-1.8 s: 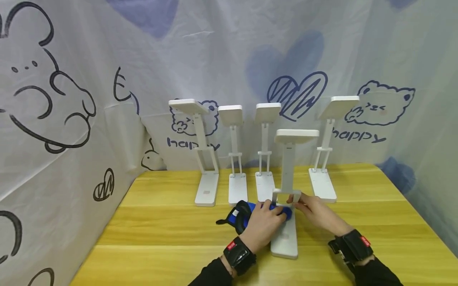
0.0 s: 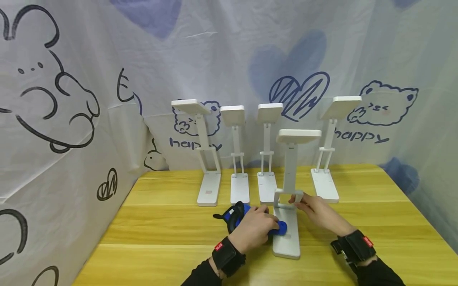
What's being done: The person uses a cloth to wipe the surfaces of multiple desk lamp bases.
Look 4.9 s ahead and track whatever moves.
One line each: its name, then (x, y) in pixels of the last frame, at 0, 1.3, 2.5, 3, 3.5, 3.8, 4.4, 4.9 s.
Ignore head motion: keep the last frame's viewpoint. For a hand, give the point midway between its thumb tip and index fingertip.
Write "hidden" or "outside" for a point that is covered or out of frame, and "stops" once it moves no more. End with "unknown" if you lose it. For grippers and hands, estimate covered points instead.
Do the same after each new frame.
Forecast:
blue and black cloth: (243, 214) (256, 215) (250, 212) (245, 215) (250, 217) (257, 215) (264, 213) (256, 216)
left hand: (270, 225) (286, 221) (272, 233) (276, 217) (280, 216) (286, 217) (289, 232) (273, 240)

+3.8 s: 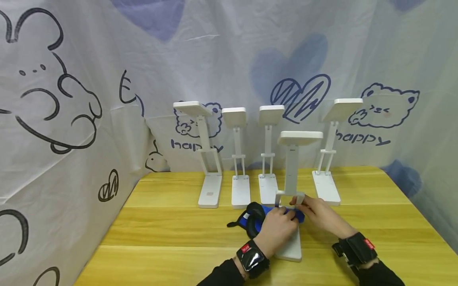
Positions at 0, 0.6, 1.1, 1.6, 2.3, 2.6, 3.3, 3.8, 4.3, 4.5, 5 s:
blue and black cloth: (258, 217) (265, 215) (257, 218) (234, 216) (217, 214) stops
white desk lamp with wide frame: (291, 187) (291, 187) (291, 187) (290, 187) (290, 187) (290, 187) (290, 187) (291, 187) (295, 186) (298, 184) (303, 180)
left hand: (288, 219) (291, 235) (275, 242) (256, 235) (245, 216) stops
right hand: (290, 201) (290, 201) (290, 201) (290, 200) (292, 217) (284, 223) (273, 238) (271, 243) (274, 241) (277, 240) (281, 235)

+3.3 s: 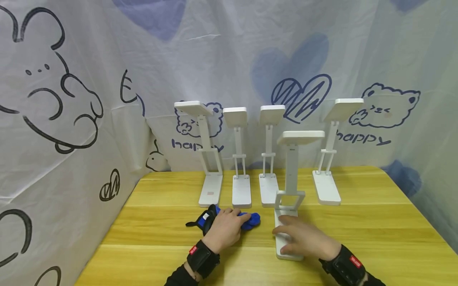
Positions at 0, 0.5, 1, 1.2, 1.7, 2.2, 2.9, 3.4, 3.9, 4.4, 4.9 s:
white desk lamp with wide frame: (291, 187) (292, 187) (295, 185) (299, 184) (303, 180) (305, 177) (305, 170) (304, 162) (302, 154) stops
right hand: (273, 237) (272, 242) (275, 240) (277, 239) (282, 235) (284, 232) (286, 224) (285, 213) (284, 204) (284, 200) (295, 188)

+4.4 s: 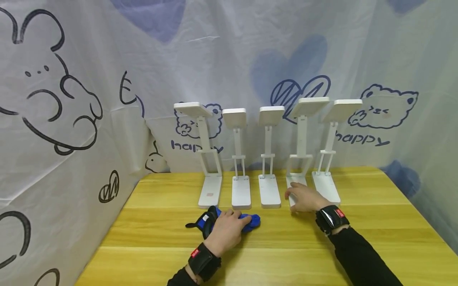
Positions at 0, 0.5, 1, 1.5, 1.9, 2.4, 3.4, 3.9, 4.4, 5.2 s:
slim white desk lamp: (328, 152) (328, 152) (328, 152) (328, 152) (328, 152) (331, 156) (342, 173) (341, 183) (335, 189) (314, 194)
right hand: (284, 201) (295, 188) (321, 168) (328, 154) (325, 150) (326, 154) (333, 170) (330, 182) (322, 189) (303, 194)

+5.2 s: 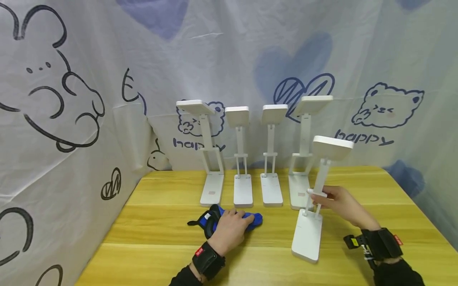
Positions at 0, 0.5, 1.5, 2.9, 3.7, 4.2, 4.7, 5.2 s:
blue and black cloth: (218, 214) (218, 214) (216, 214) (234, 217) (250, 218) (252, 213) (246, 210) (240, 209)
slim white desk lamp: (317, 193) (301, 191) (279, 190) stops
left hand: (247, 218) (247, 218) (245, 215) (264, 214) (281, 219) (278, 230) (265, 233) (267, 217)
right hand: (306, 194) (289, 192) (273, 191) (275, 196) stops

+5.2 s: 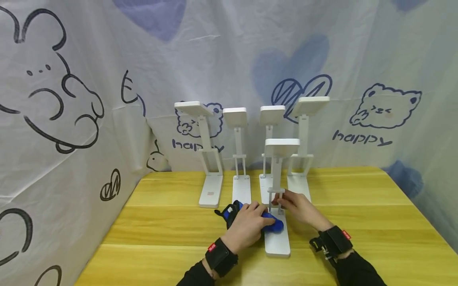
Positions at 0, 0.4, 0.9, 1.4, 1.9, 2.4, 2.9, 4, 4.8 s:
blue and black cloth: (238, 210) (239, 215) (249, 216) (251, 216) (242, 213) (234, 215) (241, 218) (250, 214) (239, 210)
left hand: (265, 218) (270, 215) (280, 221) (279, 234) (266, 235) (263, 221) (272, 217) (270, 238) (266, 220)

